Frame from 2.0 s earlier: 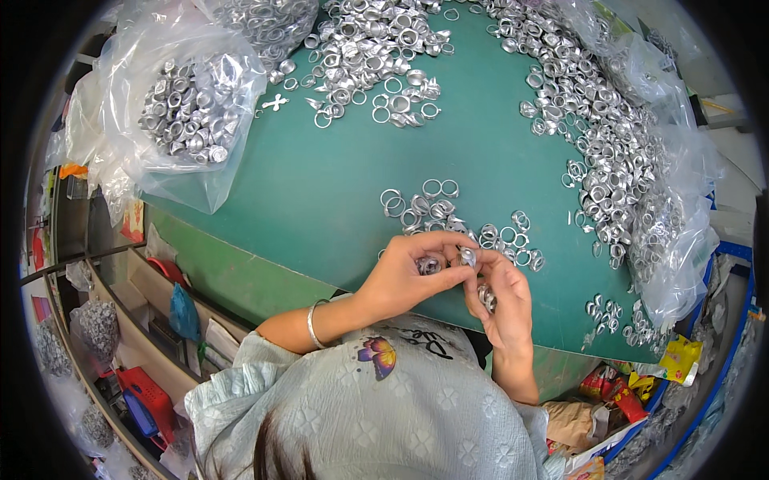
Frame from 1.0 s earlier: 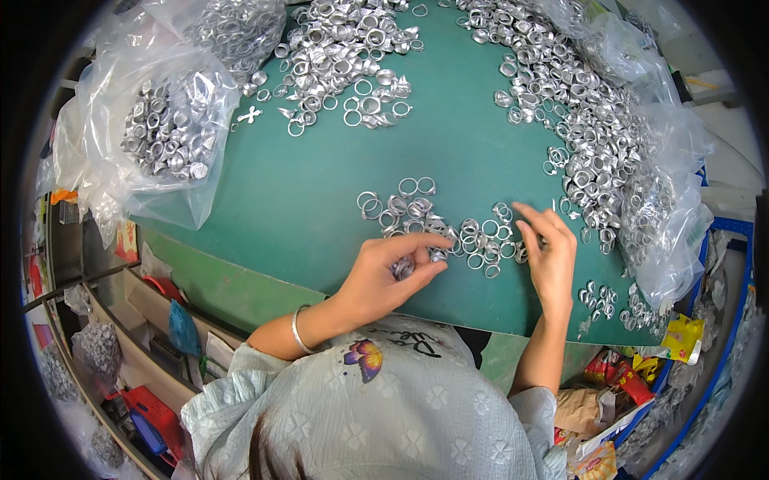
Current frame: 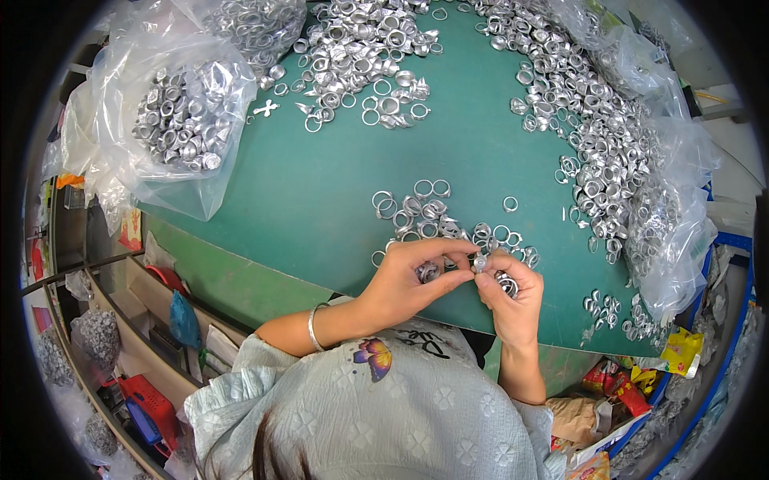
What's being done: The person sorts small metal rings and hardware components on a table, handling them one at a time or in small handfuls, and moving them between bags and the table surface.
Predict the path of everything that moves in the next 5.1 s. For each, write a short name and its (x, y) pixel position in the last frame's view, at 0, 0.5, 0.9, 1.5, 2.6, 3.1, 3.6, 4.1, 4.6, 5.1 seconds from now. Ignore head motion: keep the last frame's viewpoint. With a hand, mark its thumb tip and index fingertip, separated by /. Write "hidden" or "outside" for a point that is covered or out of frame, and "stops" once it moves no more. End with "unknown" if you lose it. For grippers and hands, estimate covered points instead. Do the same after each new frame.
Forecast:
handful of silver rings: (428, 271) (422, 253) (423, 253) (430, 279) (423, 271) (430, 277) (431, 281) (431, 267) (426, 251) (411, 234)
small bunch of silver rings: (507, 286) (546, 245) (526, 254) (505, 286) (531, 281) (521, 305) (492, 311) (493, 287) hidden hidden
silver ring: (479, 262) (439, 244) hidden hidden hidden hidden hidden hidden hidden hidden
silver ring: (511, 204) (511, 204) (497, 232) (469, 277) (461, 261) hidden hidden hidden hidden hidden
silver ring: hidden hidden hidden hidden (531, 260) (515, 273) (480, 280) (479, 267) (464, 245) (568, 184)
left hand: (463, 275)/(475, 247) (441, 245)/(449, 240) (457, 261)/(465, 239) (460, 288)/(476, 262) (457, 273)/(468, 254) (466, 284)/(479, 258) (468, 291)/(486, 260) (469, 276)/(482, 250) (462, 262)/(473, 236) (444, 241)/(453, 221)
right hand: (474, 278)/(477, 268) (524, 229)/(527, 213) (496, 247)/(498, 241) (468, 284)/(474, 279) (517, 272)/(534, 250) (534, 272)/(508, 258) (489, 281)/(476, 257) (476, 270)/(462, 255) (480, 248)/(468, 256) (580, 188)/(573, 192)

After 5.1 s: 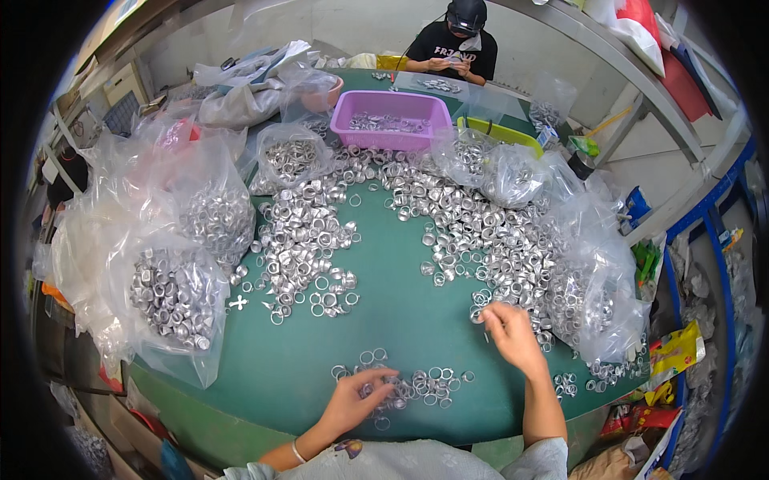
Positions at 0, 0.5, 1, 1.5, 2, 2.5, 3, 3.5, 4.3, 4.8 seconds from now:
handful of silver rings: (365, 390) (360, 386) (354, 388) (377, 405) (406, 423) (408, 429) (396, 427) (399, 410) (401, 424) (398, 426)
small bunch of silver rings: hidden hidden (535, 224) (488, 384) (469, 422) (460, 428) (489, 395) (467, 406) (462, 434) (467, 419)
silver ring: (467, 377) (467, 377) (467, 377) (469, 374) (444, 406) (436, 420) hidden hidden hidden hidden
silver ring: hidden hidden hidden hidden hidden hidden hidden (441, 399) (433, 422) hidden
left hand: (391, 390)/(394, 374) (382, 385)/(387, 372) (374, 383)/(379, 378) (398, 400)/(407, 394) (432, 428)/(436, 397) (435, 434)/(440, 409) (402, 403)/(414, 413) (425, 415)/(431, 401) (433, 434)/(434, 412) (427, 429)/(430, 412)
right hand: (488, 315)/(485, 319) (554, 227)/(544, 227) (539, 202)/(528, 193) (473, 384)/(477, 368) (442, 417)/(447, 413) (436, 423)/(438, 420) (466, 392)/(473, 374) (449, 398)/(449, 392) (459, 409)/(449, 403) (468, 394)/(457, 399)

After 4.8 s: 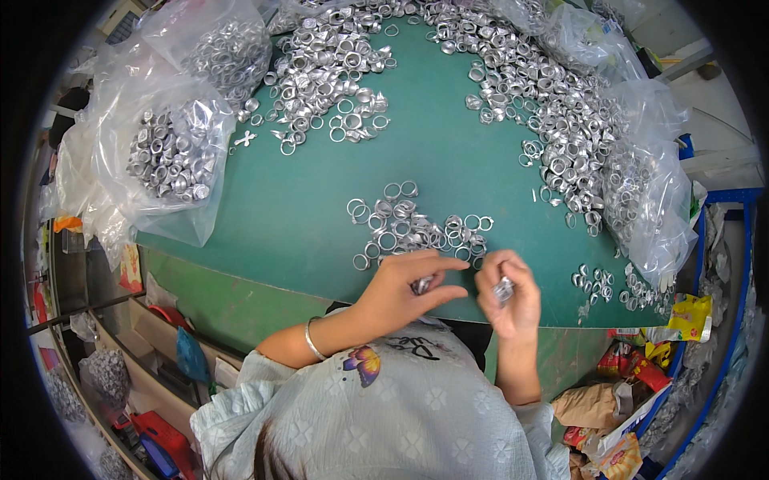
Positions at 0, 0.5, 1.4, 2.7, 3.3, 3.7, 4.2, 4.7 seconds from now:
handful of silver rings: (422, 284) (412, 268) (412, 278) (415, 277) (413, 266) (420, 267) (419, 267) (405, 275)
small bunch of silver rings: (503, 290) (514, 256) (499, 285) (488, 287) (495, 257) (506, 272) (469, 291) (497, 259)
silver ring: hidden hidden hidden (455, 271) (432, 254) hidden hidden hidden
silver ring: hidden hidden hidden hidden (478, 240) (484, 255) (450, 262) hidden
left hand: (457, 294)/(463, 270) (445, 274)/(448, 267) (448, 281)/(458, 259) (449, 290)/(458, 260) (440, 269)/(439, 246) (441, 274)/(442, 253) (447, 271)/(450, 256) (421, 239)/(437, 250)
right hand: (510, 258)/(496, 261) (488, 244)/(491, 230) (502, 252)/(489, 252) (470, 269)/(470, 273) (478, 249)/(485, 234) (485, 264)/(483, 253) (456, 275)/(450, 265) (484, 254)/(494, 244)

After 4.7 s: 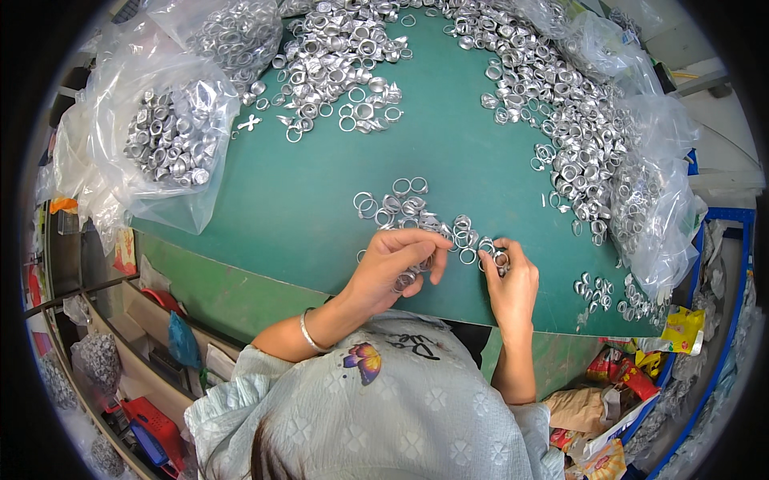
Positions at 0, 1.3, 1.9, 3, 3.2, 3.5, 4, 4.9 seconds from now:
handful of silver rings: (411, 275) (436, 266) (436, 260) (431, 262) (435, 262) (407, 269) (415, 255) (429, 274)
small bunch of silver rings: (501, 262) (485, 269) (486, 269) (483, 282) (486, 284) (524, 281) (510, 265) (487, 287)
silver ring: hidden hidden hidden hidden hidden (481, 248) (487, 249) (470, 282)
left hand: (429, 239)/(445, 251) (457, 267)/(473, 250) (459, 262)/(471, 243) (453, 262)/(466, 242) (454, 258)/(467, 244) (417, 222)/(429, 249) (440, 252)/(453, 256) (459, 294)/(468, 269)
right hand: (489, 255)/(500, 246) (468, 260)/(470, 242) (473, 258)/(471, 236) (446, 275)/(458, 249) (450, 276)/(462, 254) (544, 257)/(525, 255) (489, 249)/(494, 243) (480, 279)/(474, 255)

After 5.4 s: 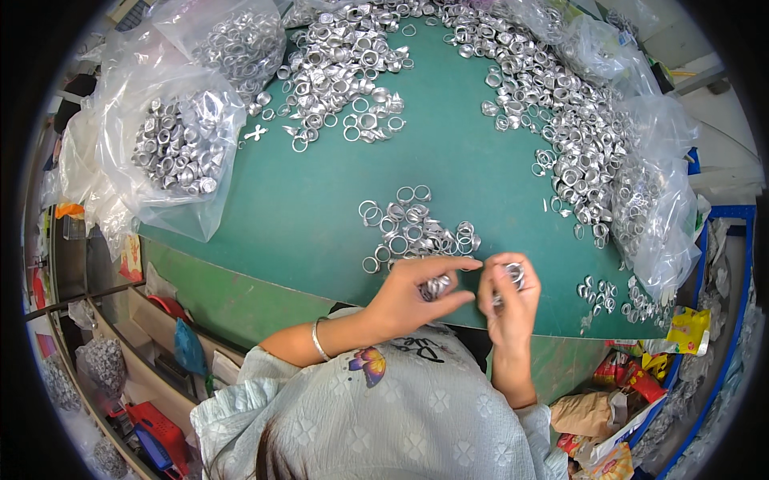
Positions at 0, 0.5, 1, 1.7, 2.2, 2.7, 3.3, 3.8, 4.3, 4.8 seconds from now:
handful of silver rings: (435, 287) (424, 280) (431, 279) (436, 290) (420, 277) (420, 275) (423, 278) (409, 284) (431, 279) (408, 273)
small bunch of silver rings: (511, 280) (501, 259) (477, 300) (474, 296) (486, 242) (495, 251) (496, 281) (488, 257) (488, 284) (492, 262)
silver ring: hidden (483, 240) (468, 276) hidden hidden hidden hidden hidden hidden hidden
silver ring: hidden hidden hidden hidden hidden (472, 244) (467, 272) (427, 264) hidden hidden
silver ring: hidden hidden hidden hidden hidden hidden hidden (471, 248) (463, 276) (431, 258)
left hand: (465, 295)/(472, 272) (453, 283)/(459, 276) (465, 291)/(472, 260) (457, 295)/(471, 270) (444, 278)/(450, 267) (444, 277)/(449, 265) (457, 285)/(465, 258) (418, 249)/(442, 256) (464, 287)/(475, 261) (424, 238)/(440, 248)
right hand: (494, 267)/(494, 260) (486, 243)/(490, 241) (477, 266)/(464, 270) (468, 275)/(455, 272) (471, 232)/(485, 231) (482, 241)/(485, 238) (470, 270)/(474, 263) (475, 248)/(483, 240) (458, 279)/(463, 273) (478, 251)/(485, 244)

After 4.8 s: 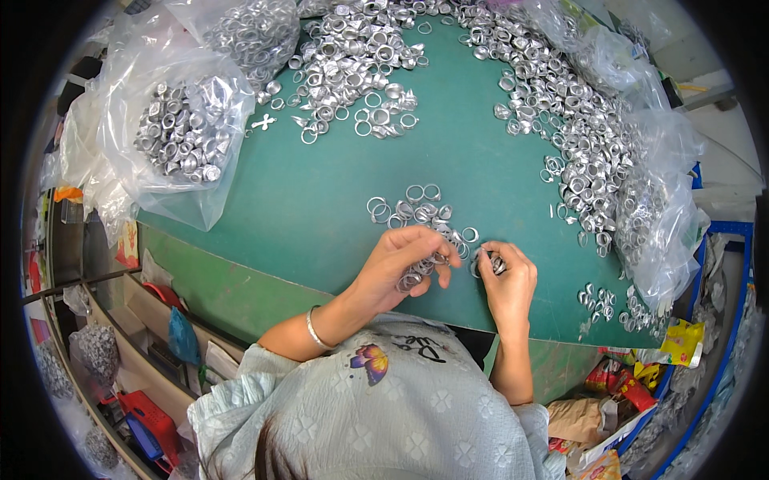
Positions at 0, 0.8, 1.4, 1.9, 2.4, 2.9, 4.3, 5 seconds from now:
handful of silver rings: (416, 272) (425, 267) (434, 273) (441, 274) (420, 267) (414, 265) (400, 238) (401, 241)
small bunch of silver rings: (496, 264) (501, 288) (504, 290) (502, 290) (479, 280) (498, 275) (565, 241) (567, 240)
left hand: (434, 238)/(448, 248) (451, 261)/(459, 260) (462, 282)/(470, 276) (467, 283)/(472, 279) (439, 243)/(447, 252) (434, 235)/(441, 245) (414, 203)/(425, 214) (417, 208)/(428, 215)
right hand: (484, 253)/(491, 246) (482, 285)/(495, 262) (486, 297)/(483, 271) (474, 291)/(478, 269) (480, 247)/(463, 254) (482, 266)/(471, 255) (577, 212)/(564, 191) (545, 231)/(559, 209)

